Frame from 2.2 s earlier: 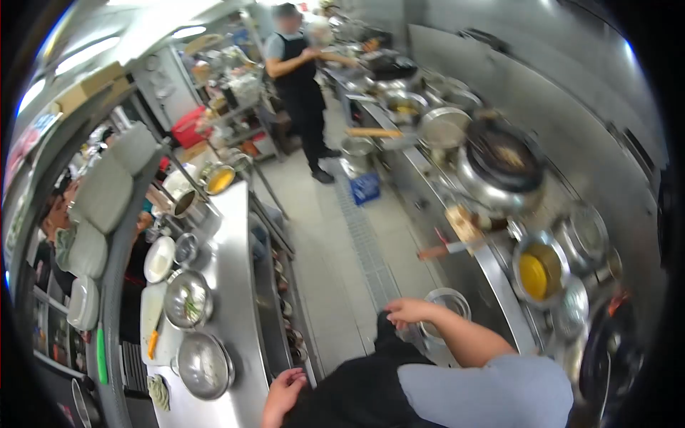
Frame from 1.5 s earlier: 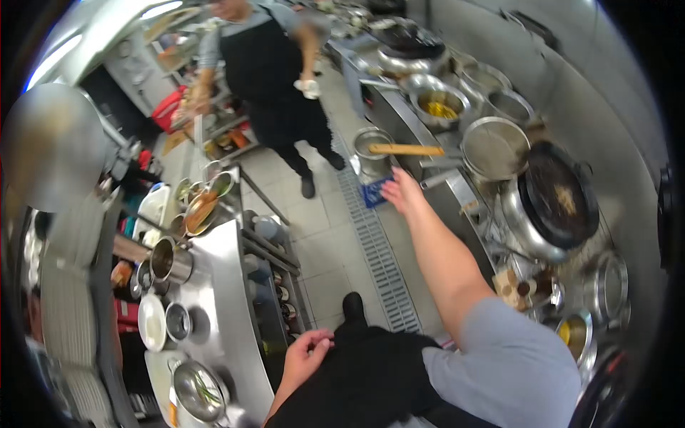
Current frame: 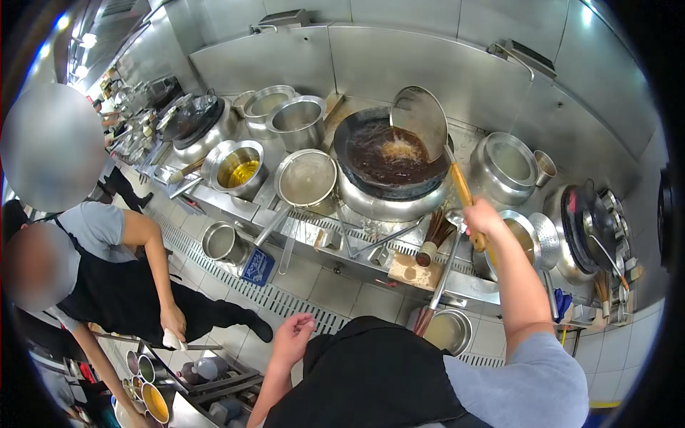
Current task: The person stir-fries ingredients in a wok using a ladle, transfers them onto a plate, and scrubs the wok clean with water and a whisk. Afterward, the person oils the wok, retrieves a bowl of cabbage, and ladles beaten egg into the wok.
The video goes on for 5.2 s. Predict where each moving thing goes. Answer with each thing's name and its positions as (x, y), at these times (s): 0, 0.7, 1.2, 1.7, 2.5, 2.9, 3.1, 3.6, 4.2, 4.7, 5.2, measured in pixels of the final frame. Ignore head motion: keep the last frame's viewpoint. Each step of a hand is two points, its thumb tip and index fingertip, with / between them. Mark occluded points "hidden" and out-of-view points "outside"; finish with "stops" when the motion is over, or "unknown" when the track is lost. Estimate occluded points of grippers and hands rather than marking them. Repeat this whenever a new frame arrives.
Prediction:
mesh strainer with wooden handle: (431, 141) (390, 160) (387, 155) (397, 159) (393, 153) stops
left hand: (311, 324)/(310, 316) (288, 295)/(289, 291) (284, 288)/(286, 284) (291, 296)/(292, 291) (327, 388)/(320, 381) (349, 408)/(340, 399) (376, 419)/(368, 408) (452, 403)/(443, 396) (404, 335)/(394, 327) (386, 292)/(378, 279) (419, 362)/(407, 358)
right hand: (464, 212)/(463, 210) (421, 205)/(412, 210) (395, 187)/(388, 192) (402, 194)/(395, 198) (362, 333)/(359, 337) (405, 374)/(404, 373) (452, 388)/(456, 382) (527, 386)/(526, 385) (549, 405)/(549, 403) (558, 396)/(560, 394) (619, 303)/(622, 300)

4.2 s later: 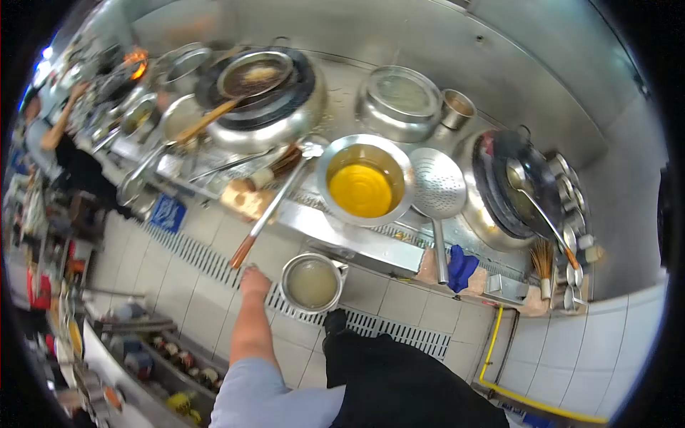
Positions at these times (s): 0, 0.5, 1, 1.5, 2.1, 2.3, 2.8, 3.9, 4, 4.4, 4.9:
steel ladle with orange wooden grip: (538, 210) (538, 210) (538, 210) (544, 205) (498, 113) (455, 108) (472, 109) (552, 221) (547, 223) (528, 209) (523, 222)
bamboo wok brush: (544, 265) (544, 265) (544, 265) (544, 265) (544, 265) (544, 265) (544, 265) (544, 265) (544, 265) (545, 264) (537, 189)
left hand: (258, 276)/(250, 266) (249, 229)/(241, 215) (285, 312)/(274, 306) (428, 335)/(421, 328) (423, 389)/(411, 387) (411, 404)/(398, 401) (366, 365)/(354, 358) (555, 279)/(547, 276) (563, 261)/(551, 256) (559, 241)/(546, 228) (549, 252)/(540, 245)
right hand: (461, 399)/(462, 396) (463, 393)/(469, 390) (562, 284)/(567, 280) (566, 254)/(562, 245) (528, 159)/(528, 161) (480, 140)/(482, 142) (522, 121)/(505, 123) (565, 256)/(555, 253) (571, 252)/(558, 250) (548, 285)/(550, 275) (563, 219)/(559, 202)

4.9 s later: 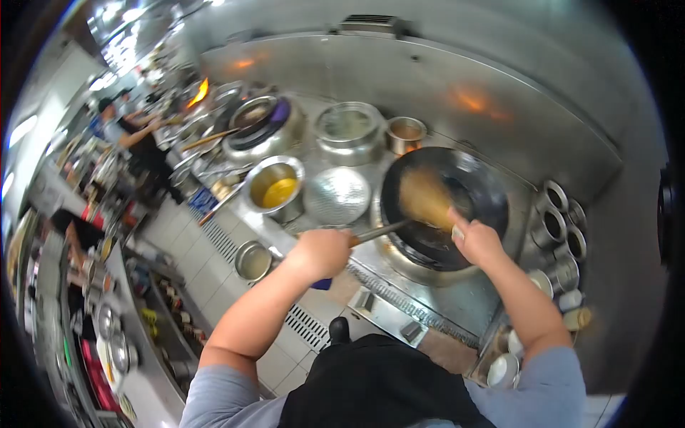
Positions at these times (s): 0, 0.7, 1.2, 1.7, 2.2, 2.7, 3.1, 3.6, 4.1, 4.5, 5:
steel ladle with orange wooden grip: (380, 231) (385, 234) (383, 231) (368, 244) (362, 211) (339, 212) (328, 238) (320, 233) stops
bamboo wok brush: (430, 201) (437, 200) (433, 198) (445, 204) (514, 160) (412, 221) (405, 211) (434, 177) (439, 217) (428, 226) (465, 225)
left hand: (346, 252)/(344, 243) (341, 260)/(344, 248) (342, 261)/(342, 249) (308, 277)/(300, 277) (324, 279)/(317, 282) (305, 271)/(299, 266) (291, 284)/(288, 276) (295, 284)/(295, 264) (284, 298)/(276, 275) (281, 304)/(272, 284) (279, 298)/(273, 279)
right hand: (464, 241)/(458, 217) (461, 225)/(454, 211) (459, 222)/(447, 209) (479, 232)/(483, 206) (490, 214)/(506, 187) (439, 220)/(439, 215) (424, 210)/(423, 201) (441, 200)/(443, 202) (451, 218)/(453, 220) (442, 240)/(445, 241) (466, 235)/(468, 237)

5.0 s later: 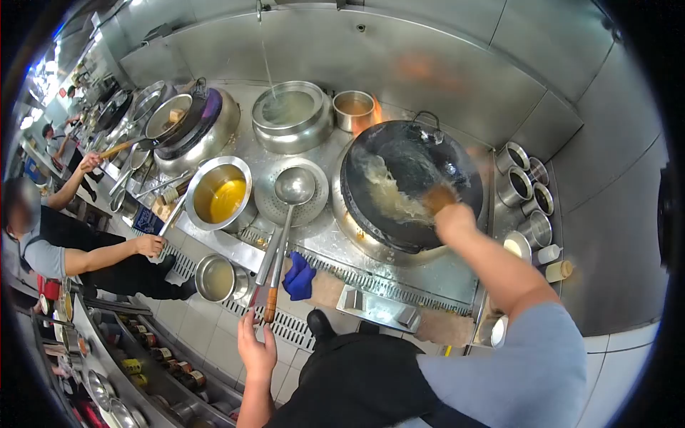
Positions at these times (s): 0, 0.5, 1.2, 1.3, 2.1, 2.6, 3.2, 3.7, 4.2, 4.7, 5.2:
bamboo wok brush: (441, 201) (417, 229) (468, 223) (486, 267) (527, 245) (541, 235) (448, 212) (387, 200) (379, 190) (423, 207) (450, 200)
black wok with loop handles: (414, 184) (414, 184) (413, 186) (415, 200) (410, 176) (394, 135) (409, 188) (395, 183) (413, 184) stops
left hand: (267, 328)/(253, 310) (353, 292)/(353, 268) (421, 261)/(409, 259) (423, 284)/(409, 282) (435, 245)/(411, 243) (406, 172)/(394, 180) (440, 265)/(429, 248) (435, 264)/(424, 253) (424, 257)/(418, 259) (425, 256)/(413, 256) (423, 255)/(412, 255)
right hand: (445, 213)/(447, 214) (440, 241)/(441, 242) (497, 238)/(491, 214) (516, 289)/(507, 263) (539, 291)/(544, 255) (552, 277)/(547, 255) (491, 152)/(477, 147) (397, 218)/(392, 214) (418, 195)/(409, 176) (448, 208)/(442, 194) (463, 202)/(458, 190)

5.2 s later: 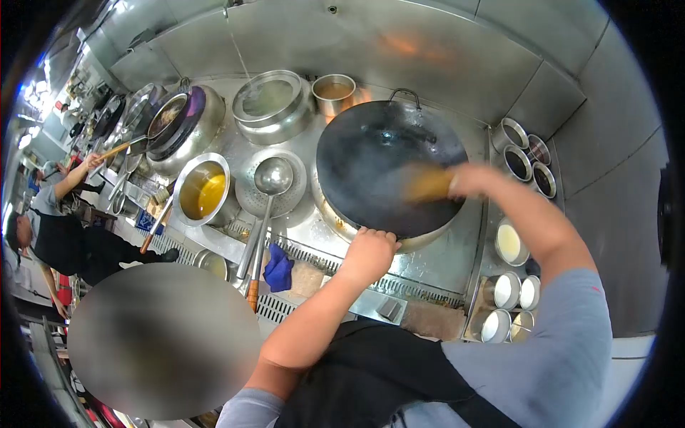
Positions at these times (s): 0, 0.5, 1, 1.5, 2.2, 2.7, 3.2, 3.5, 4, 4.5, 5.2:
bamboo wok brush: (430, 184) (417, 184) (469, 230) hidden hidden hidden hidden hidden hidden hidden hidden
left hand: (397, 246)/(386, 246) (396, 248)/(386, 246) (291, 346)/(284, 341) (249, 413)/(247, 409) outside outside unknown
right hand: (444, 186)/(440, 173) (442, 184)/(434, 170) (453, 265)/(471, 239) (364, 312)/(356, 290) (286, 383)/(280, 367) (245, 360)/(248, 347) unknown

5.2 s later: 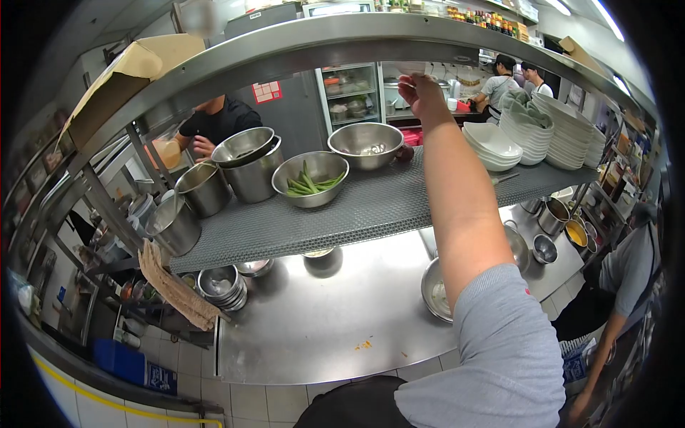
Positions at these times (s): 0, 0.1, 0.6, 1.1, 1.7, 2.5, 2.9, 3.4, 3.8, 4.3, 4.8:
left hand: outside/(258, 426) outside outside (304, 340)/(307, 340) (345, 264)/(346, 269) (323, 424)/(327, 420) outside outside/(284, 427) outside outside unknown
right hand: (413, 74)/(410, 73) (414, 73)/(409, 72) (427, 58)/(422, 57) (462, 253)/(441, 237) outside outside outside outside outside outside outside

